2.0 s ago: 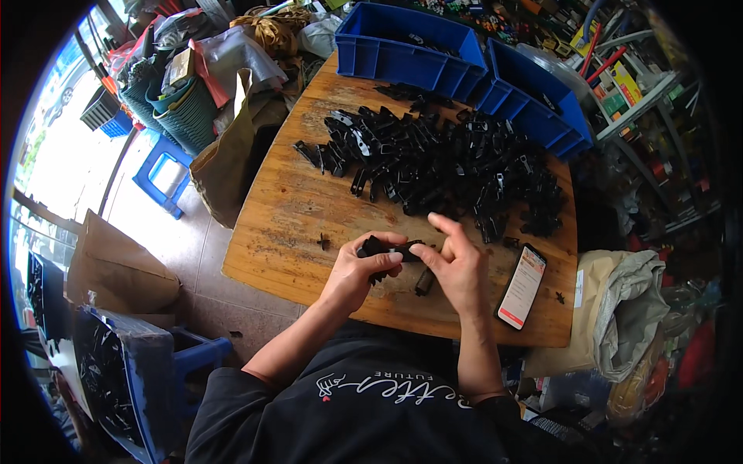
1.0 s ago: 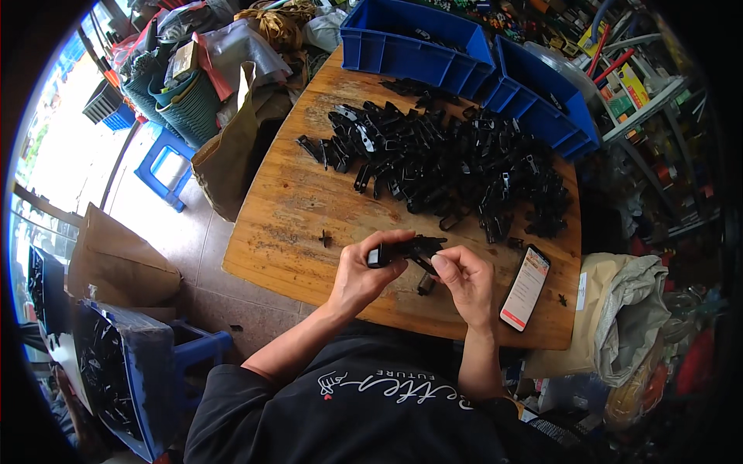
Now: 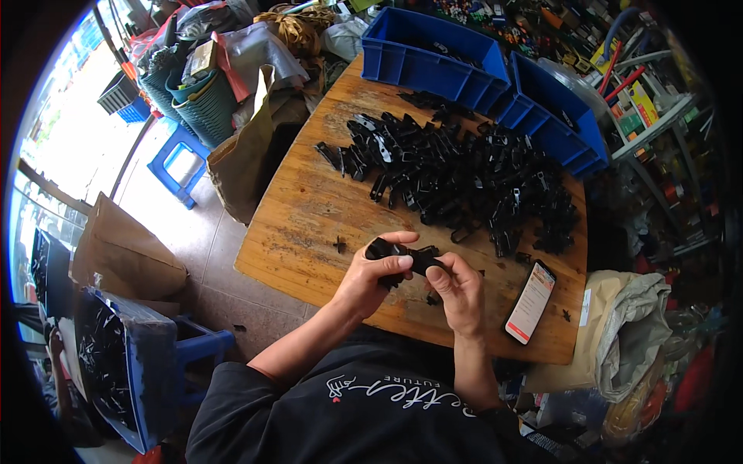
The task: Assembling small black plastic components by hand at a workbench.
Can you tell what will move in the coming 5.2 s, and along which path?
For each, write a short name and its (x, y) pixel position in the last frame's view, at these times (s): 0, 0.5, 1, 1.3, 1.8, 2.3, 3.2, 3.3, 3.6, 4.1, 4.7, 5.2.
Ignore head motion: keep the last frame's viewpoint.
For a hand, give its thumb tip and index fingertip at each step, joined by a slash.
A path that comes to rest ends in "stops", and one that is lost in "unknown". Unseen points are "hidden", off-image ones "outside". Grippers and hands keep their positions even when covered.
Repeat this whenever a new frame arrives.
bunch of black plastic clips: (395, 255) (302, 130) (349, 235) (390, 267) (376, 256) (386, 256) (368, 243) (373, 247) (387, 259) (390, 256) (397, 256) (456, 265)
black plastic clip housing: (434, 297) (434, 297) (434, 297) (434, 297) (434, 297) (434, 297) (442, 287) (445, 282) (432, 275) (426, 276) (419, 271) hidden
flat black slotted lever: (327, 155) (327, 155) (391, 230) (424, 274) (413, 260) (423, 251) (406, 235) (412, 241) (424, 257) (421, 255) hidden hidden
small dark metal spring strip: hidden (475, 273) (475, 273) (475, 273) (472, 263) (469, 253) hidden hidden hidden hidden hidden hidden
left hand: (408, 259)/(409, 245) (315, 140)/(316, 123) (362, 233)/(365, 221) (411, 283)/(405, 262) (396, 264)/(387, 247) (409, 262)/(395, 246) (386, 244)/(373, 226) (395, 251)/(381, 232) (409, 272)/(398, 249) (416, 272)/(408, 243) (408, 264)/(404, 236) (430, 223)/(431, 179)
right hand: (428, 272)/(425, 269) (420, 289)/(425, 273) (478, 273)/(483, 251) (446, 273)/(440, 268) (460, 279)/(466, 271) (479, 261)/(479, 261) (444, 298)/(442, 280) (440, 295)/(446, 274) (431, 293)/(441, 271) (425, 294)/(436, 271) (419, 286)/(421, 263) (485, 245)/(461, 226)

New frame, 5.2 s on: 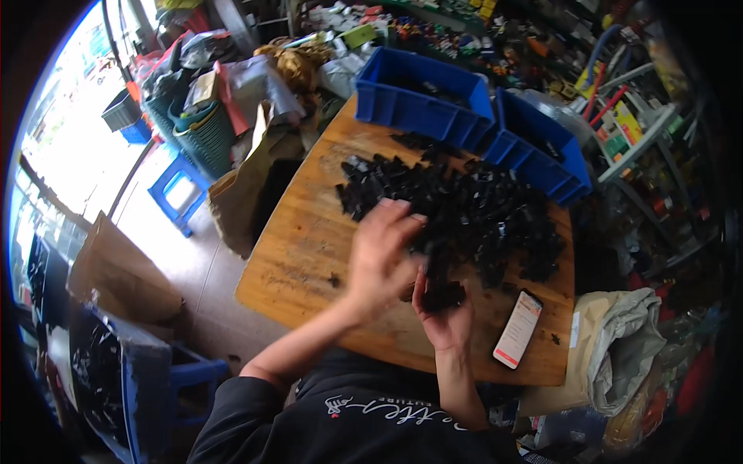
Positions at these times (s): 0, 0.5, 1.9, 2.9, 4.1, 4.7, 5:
bunch of black plastic clips: hidden hidden (393, 271) (408, 280) (405, 297) (392, 288) (348, 270)
black plastic clip housing: hidden hidden (432, 295) (432, 295) (419, 310) (402, 295) hidden
left hand: (413, 260)/(413, 219) (332, 212)/(344, 198) (372, 262)/(385, 259) (394, 289)/(402, 268) (397, 313)/(415, 285) (387, 290)/(392, 279) (346, 252)/(354, 251)
right hand: (468, 277)/(444, 260) (567, 129)/(551, 124) (454, 299)/(453, 290) (447, 292)/(449, 289) (425, 319)/(430, 315) (405, 298)/(406, 297) (424, 243)/(427, 231)

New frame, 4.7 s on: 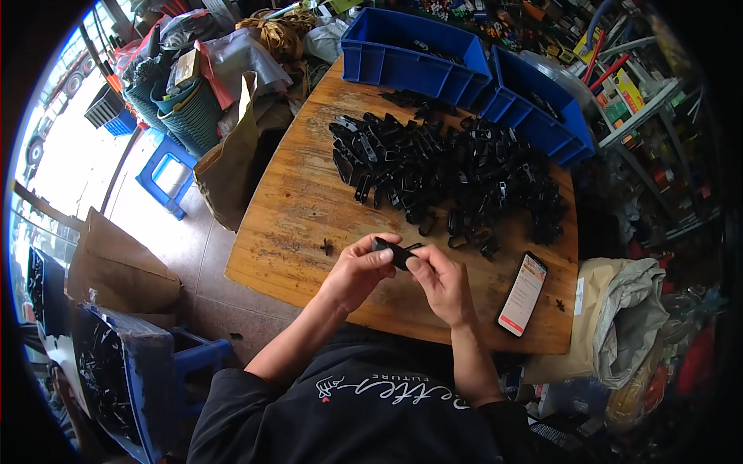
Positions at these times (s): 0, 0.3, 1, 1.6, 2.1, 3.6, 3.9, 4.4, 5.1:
bunch of black plastic clips: (395, 252) (346, 234) (385, 258) (381, 253) (377, 242) (380, 245) (388, 250) (386, 251) (336, 236)
left hand: (389, 254)/(394, 242) (344, 214)/(352, 212) (392, 270)/(398, 256) (385, 267)/(393, 250) (385, 255)/(388, 234) (388, 257)/(389, 234) (398, 261)/(399, 236) (394, 258)/(390, 238) (322, 220)/(335, 217)
right hand: (409, 262)/(410, 261) (427, 203)/(429, 190) (479, 245)/(492, 232) (479, 253)/(482, 242) (453, 248)/(457, 240) (436, 247)/(444, 242) (422, 251)/(434, 252) (412, 257)/(426, 251) (391, 221)/(395, 199)

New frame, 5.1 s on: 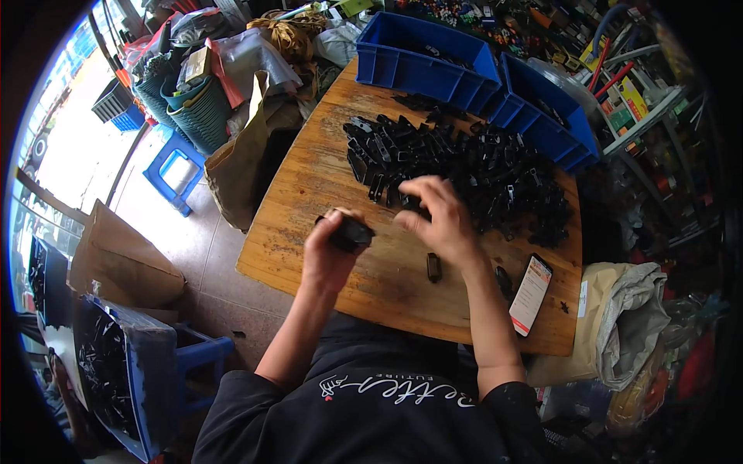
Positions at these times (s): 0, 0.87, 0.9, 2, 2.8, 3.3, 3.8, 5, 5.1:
bunch of black plastic clips: (349, 233) (389, 250) (390, 250) (396, 246) (394, 244) (401, 246) (393, 240) (407, 253) (407, 250)
black plastic clip housing: (504, 281) (498, 259) (498, 256) hidden hidden hidden hidden hidden hidden
black plastic clip housing: hidden hidden hidden hidden hidden hidden (469, 241) (436, 262) hidden
left hand: (336, 216)/(349, 214) (400, 264)/(401, 247) (400, 263)/(400, 246) (413, 254)/(407, 240) (417, 250)/(408, 236) (419, 256)/(415, 238) (403, 252)/(405, 233) (420, 262)/(411, 243) (424, 261)/(417, 238)
right hand: (403, 219)/(408, 198) (491, 271)/(500, 258) (491, 267)/(500, 255) (443, 258)/(446, 250) (448, 249)/(443, 246) (446, 244)/(458, 227) (461, 257)/(470, 252) (438, 267)/(430, 258) (442, 257)/(426, 245)

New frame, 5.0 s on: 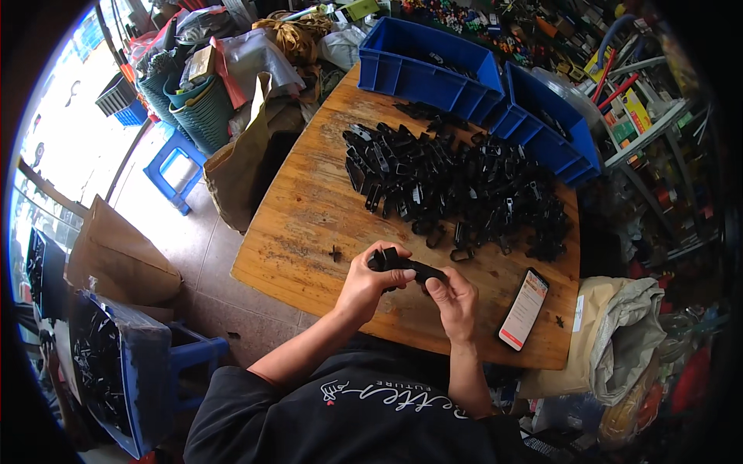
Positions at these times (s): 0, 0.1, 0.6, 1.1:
bunch of black plastic clips: (401, 264) (401, 261) (459, 211) hidden
left hand: (414, 275)/(406, 255) (418, 274)/(411, 250) (381, 179)/(376, 148) (352, 177)/(351, 164)
right hand: (431, 280)/(424, 270) (436, 270)/(420, 257) (487, 198)/(463, 178) (528, 141)/(521, 131)

